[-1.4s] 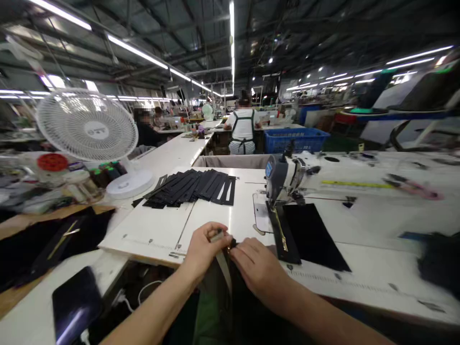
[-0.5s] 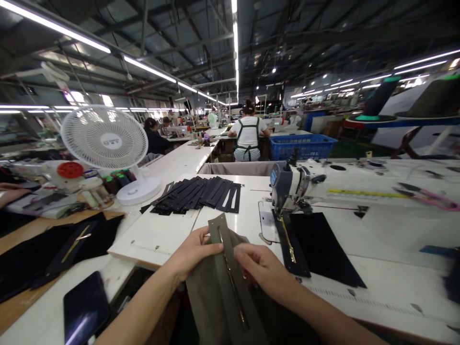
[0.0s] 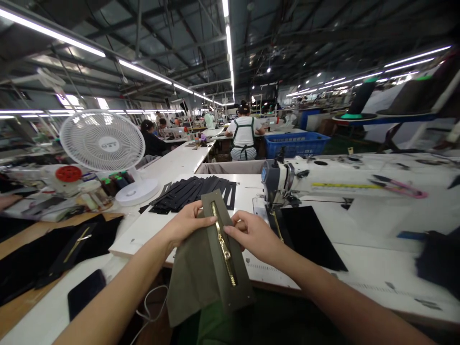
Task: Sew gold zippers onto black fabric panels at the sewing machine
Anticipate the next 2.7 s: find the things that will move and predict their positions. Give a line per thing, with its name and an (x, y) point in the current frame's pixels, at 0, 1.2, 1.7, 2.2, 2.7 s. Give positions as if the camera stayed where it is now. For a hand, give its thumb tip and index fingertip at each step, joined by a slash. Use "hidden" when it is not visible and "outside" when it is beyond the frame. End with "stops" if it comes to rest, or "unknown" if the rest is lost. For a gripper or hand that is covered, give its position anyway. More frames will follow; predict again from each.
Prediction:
olive green fabric panel with gold zipper: (213, 261) (209, 245) (208, 231) (209, 212) (215, 199)
left hand: (221, 221)/(219, 211) (219, 212)/(220, 199) (220, 195)/(223, 187) (211, 172)/(220, 180) (215, 164)/(224, 169)
right hand: (225, 230)/(230, 231) (229, 241)/(226, 234) (226, 229)/(226, 220) (223, 214)/(223, 211) (229, 203)/(230, 206)

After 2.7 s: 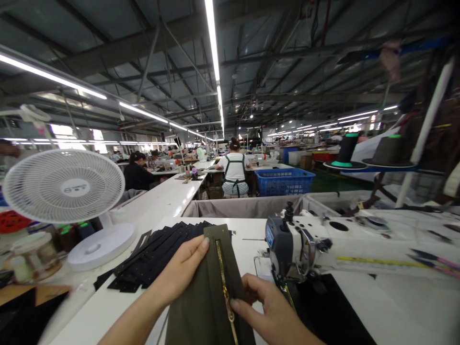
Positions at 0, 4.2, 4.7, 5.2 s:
olive green fabric panel with gold zipper: (211, 299) hidden (211, 186) hidden

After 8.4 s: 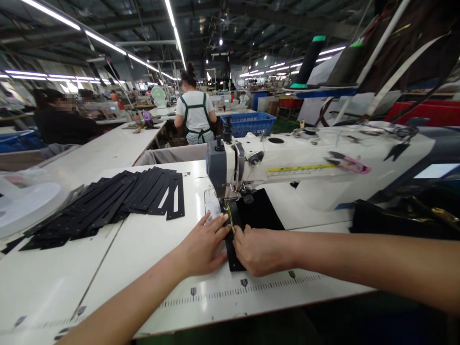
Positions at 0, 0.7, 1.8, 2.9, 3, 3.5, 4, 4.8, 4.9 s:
black fabric panel with framed gold zipper: (253, 218) (255, 222) (253, 213) (258, 219) (258, 215) (255, 208) (256, 200) (252, 204) (253, 205)
left hand: (227, 253)/(233, 227) (229, 265)/(239, 248) (229, 246)/(231, 247) (230, 247)/(238, 247) (229, 244)/(237, 245) (226, 226)/(232, 228) (226, 213)/(232, 215) (222, 216)/(227, 219) (223, 217)/(229, 218)
right hand: (242, 253)/(239, 248) (247, 252)/(237, 243) (240, 255)/(239, 252) (243, 235)/(233, 223) (242, 232)/(232, 221) (238, 216)/(227, 208) (232, 207)/(228, 209) (232, 208)/(232, 207) (232, 207)/(232, 208)

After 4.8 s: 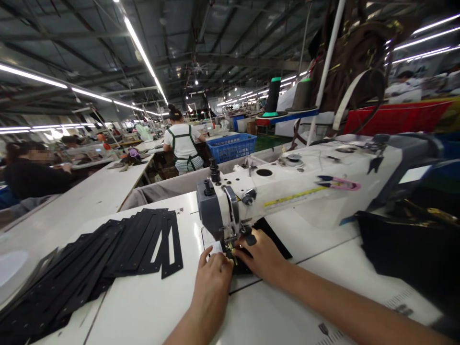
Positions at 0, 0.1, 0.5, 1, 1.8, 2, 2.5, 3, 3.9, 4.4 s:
black fabric panel with framed gold zipper: (257, 240) (259, 241) (260, 242) (259, 241) (259, 236) (259, 237) (257, 234) (254, 235) (252, 232) (281, 268)
left hand: (227, 265)/(234, 266) (228, 265)/(236, 264) (234, 264)/(240, 262) (228, 271)/(235, 261) (228, 264)/(235, 259) (224, 269)/(234, 259) (228, 262)/(234, 256) (227, 255)/(231, 253) (223, 255)/(230, 255) (261, 318)/(270, 283)
right hand: (237, 248)/(237, 247) (237, 246)/(237, 248) (236, 244)/(241, 246) (241, 272)/(234, 258) (243, 260)/(232, 256) (240, 264)/(234, 254) (238, 256)/(233, 254) (237, 251)/(233, 252) (234, 255)/(228, 252) (274, 309)/(260, 300)

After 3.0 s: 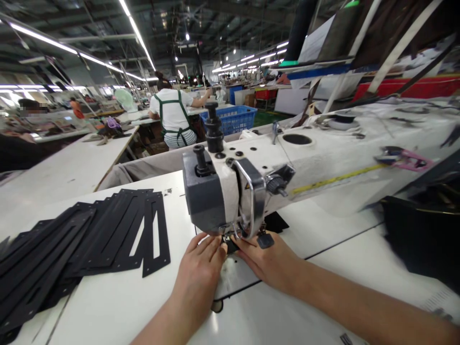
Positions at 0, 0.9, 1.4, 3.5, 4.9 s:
black fabric panel with framed gold zipper: (260, 226) (257, 222) (301, 276) (298, 285) (286, 271)
left hand: (224, 253)/(230, 248) (220, 250)/(227, 250) (272, 340)/(287, 298) (232, 275)/(234, 267) (227, 251)/(230, 248)
right hand: (238, 247)/(232, 248) (234, 251)/(226, 246) (293, 334)/(271, 317) unknown

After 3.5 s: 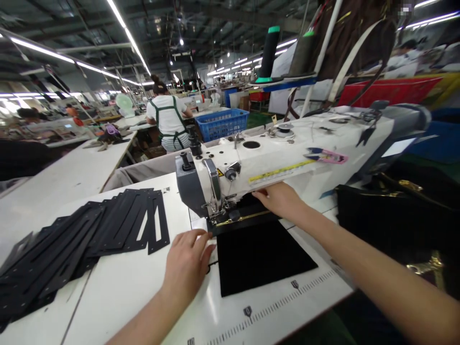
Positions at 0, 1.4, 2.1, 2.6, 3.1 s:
black fabric panel with framed gold zipper: (260, 247) (256, 241) (256, 238) (264, 241) (294, 289)
left hand: (214, 244)/(217, 239) (213, 230)/(216, 229) (209, 232)/(215, 231) (203, 240)/(209, 235) (249, 291)/(239, 285)

